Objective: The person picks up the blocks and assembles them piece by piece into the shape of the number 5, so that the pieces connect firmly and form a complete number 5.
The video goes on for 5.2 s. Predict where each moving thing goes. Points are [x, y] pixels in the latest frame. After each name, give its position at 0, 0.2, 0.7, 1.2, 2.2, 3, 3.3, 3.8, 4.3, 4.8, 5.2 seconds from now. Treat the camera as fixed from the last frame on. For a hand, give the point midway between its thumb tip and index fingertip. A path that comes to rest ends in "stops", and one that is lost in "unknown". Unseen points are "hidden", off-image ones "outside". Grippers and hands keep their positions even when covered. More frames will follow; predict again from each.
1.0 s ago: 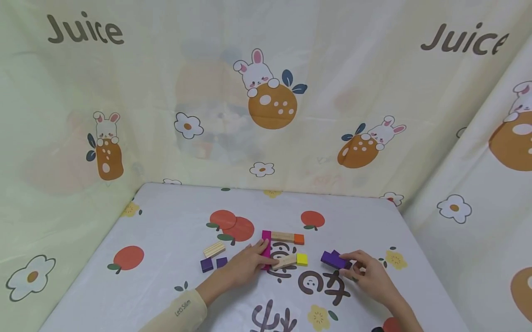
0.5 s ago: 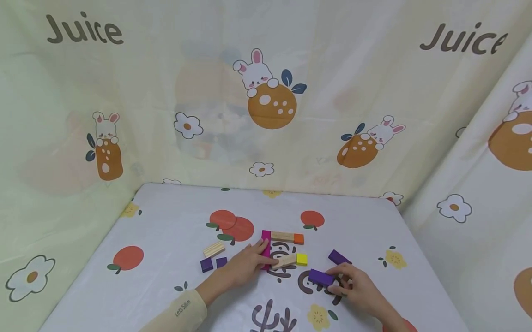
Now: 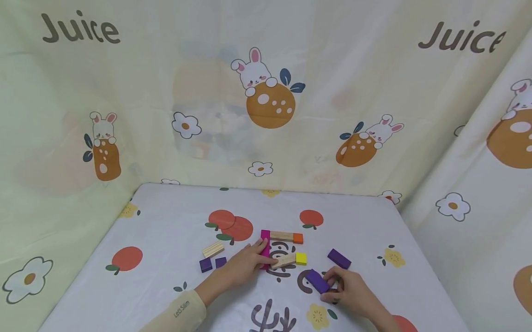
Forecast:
long purple block: [318, 281] [317, 282] [309, 282] [303, 278] [301, 275] stops
long purple block: [339, 259] [339, 259] [339, 259] [339, 259] [339, 259] [339, 259] [339, 258] [339, 258] [335, 258] [320, 270] [310, 280]
right hand: [329, 284] [327, 286] [322, 287] [315, 284] [316, 279] [349, 258] [350, 259] [350, 260] [346, 261] [330, 269] [317, 279]

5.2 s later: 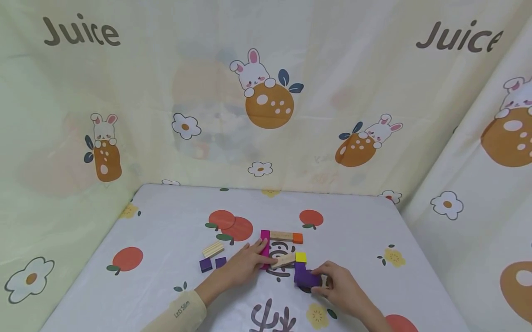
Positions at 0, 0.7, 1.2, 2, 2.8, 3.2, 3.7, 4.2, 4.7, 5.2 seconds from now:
long purple block: [309, 279] [282, 289] [273, 287] [271, 289] [271, 289] [271, 289] [271, 289] [272, 289] [273, 291] [282, 295]
right hand: [317, 279] [294, 288] [285, 286] [285, 279] [306, 258] stops

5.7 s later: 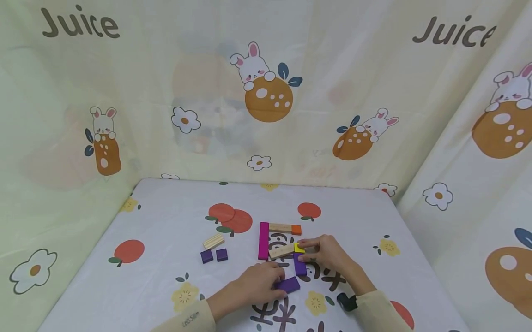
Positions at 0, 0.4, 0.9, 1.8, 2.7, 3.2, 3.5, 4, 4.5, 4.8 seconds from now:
plain striped wooden block: [214, 241] [214, 241] [214, 241] [214, 241] [214, 241] [214, 241] [215, 240] [214, 239] [232, 240] [250, 262]
left hand: [294, 285] [297, 286] [300, 286] [302, 285] [250, 239] [223, 237] [223, 240] [224, 239] [243, 242] [260, 261]

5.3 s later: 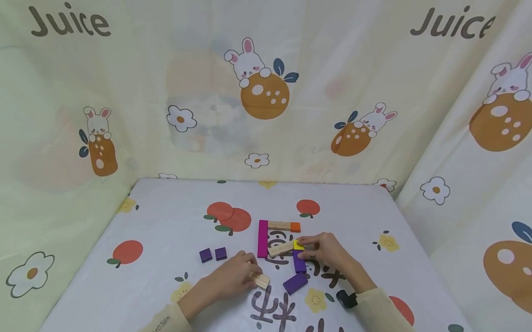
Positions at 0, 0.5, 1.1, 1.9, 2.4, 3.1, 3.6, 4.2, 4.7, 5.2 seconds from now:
plain striped wooden block: [259, 279] [258, 277] [268, 286] [274, 291] stops
small purple cube: [205, 255] [205, 255] [205, 255] [205, 255] [205, 255] [205, 255] [205, 255] [205, 254] [209, 254] [227, 267]
left hand: [269, 275] [262, 269] [271, 278] [276, 286] [277, 285] [245, 247] [225, 249] [217, 254] [221, 254] [237, 265]

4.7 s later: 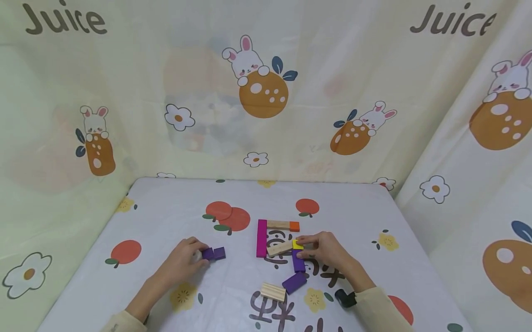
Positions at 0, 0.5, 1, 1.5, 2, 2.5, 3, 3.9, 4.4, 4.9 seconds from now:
small purple cube: [208, 254] [225, 267] [234, 274] [244, 280] [251, 286] stops
left hand: [219, 253] [236, 264] [245, 272] [255, 277] [261, 283] [264, 283] [261, 277] [231, 252] [229, 253] [234, 252]

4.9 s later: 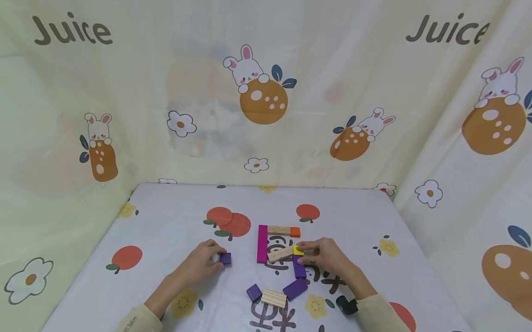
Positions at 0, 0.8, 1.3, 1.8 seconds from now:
small purple cube: [225, 258] [242, 272] [246, 278] [249, 279]
left hand: [234, 257] [252, 271] [255, 275] [258, 277]

